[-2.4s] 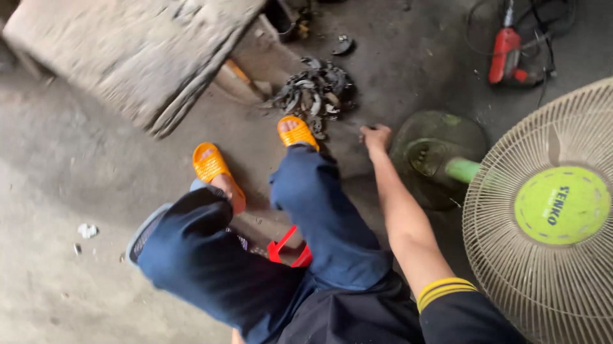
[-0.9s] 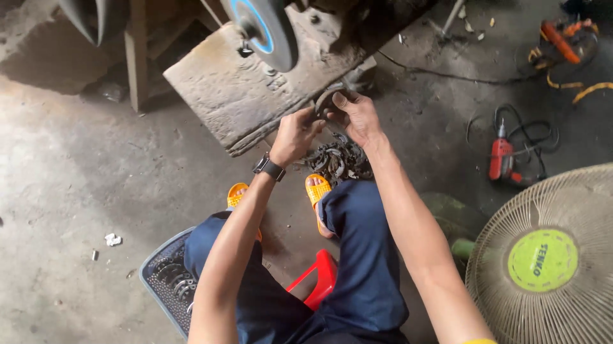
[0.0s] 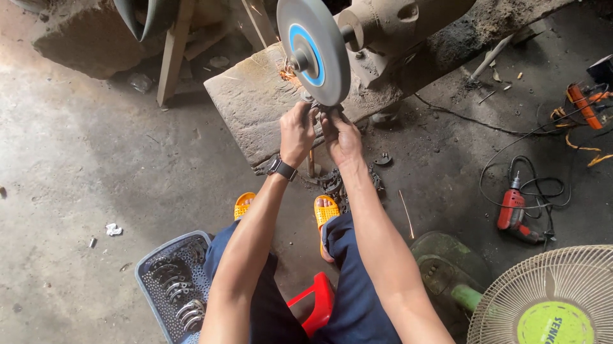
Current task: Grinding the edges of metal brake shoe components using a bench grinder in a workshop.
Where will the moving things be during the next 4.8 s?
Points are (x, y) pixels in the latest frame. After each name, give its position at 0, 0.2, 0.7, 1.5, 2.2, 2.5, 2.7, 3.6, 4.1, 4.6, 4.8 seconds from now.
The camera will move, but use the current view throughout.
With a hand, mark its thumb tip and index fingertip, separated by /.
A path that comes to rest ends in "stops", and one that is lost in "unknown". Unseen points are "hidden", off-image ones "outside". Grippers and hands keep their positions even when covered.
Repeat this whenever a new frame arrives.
curved metal brake shoe: (319, 107) (320, 108) (321, 109) (323, 112) (310, 109) (301, 113) (316, 112) (305, 109) (299, 108) (306, 109) (306, 108)
left hand: (313, 110)/(312, 110) (313, 106)/(313, 107) (317, 109)/(316, 110) (318, 112)/(316, 113) (304, 116)/(305, 116) (288, 122)/(289, 120) (309, 117)/(309, 115) (298, 122)/(298, 122) (289, 123)/(291, 121) (299, 126)/(300, 123) (297, 125)/(298, 121)
right hand: (333, 110)/(334, 109) (333, 108)/(334, 107) (337, 107)/(338, 107) (337, 106)/(337, 105) (322, 104)/(321, 104) (308, 112)/(308, 110) (328, 110)/(328, 108) (313, 106)/(313, 106) (306, 107)/(304, 107) (313, 107)/(314, 106) (312, 106)/(312, 106)

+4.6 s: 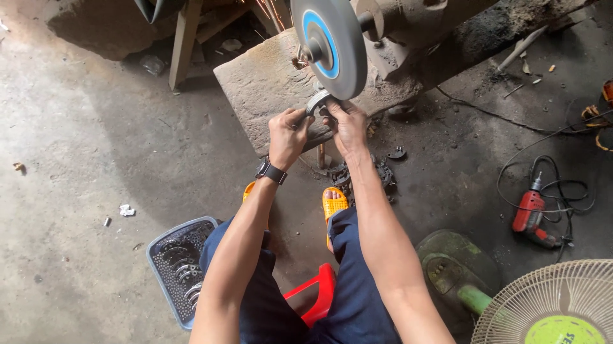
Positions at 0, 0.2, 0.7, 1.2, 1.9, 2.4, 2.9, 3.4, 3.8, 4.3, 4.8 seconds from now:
curved metal brake shoe: (320, 100) (319, 99) (320, 100) (315, 102) (315, 99) (311, 99) (328, 105) (334, 103) (344, 102) (327, 106) (337, 104)
left hand: (312, 119)/(312, 115) (310, 117)/(311, 113) (310, 112)/(312, 109) (302, 118)/(303, 114) (303, 113)/(305, 112) (295, 112)/(295, 112) (317, 112)/(318, 112) (327, 108)/(330, 108) (337, 102)/(340, 102) (314, 119)/(314, 118) (332, 110)/(333, 104)
right hand: (327, 98)/(328, 97) (326, 97)/(326, 98) (328, 97)/(328, 97) (321, 102)/(321, 99) (325, 100)/(323, 98) (318, 103)/(317, 102) (340, 105)/(342, 102) (351, 94)/(348, 95) (364, 93)/(360, 92) (337, 104)/(337, 103) (353, 92)/(351, 96)

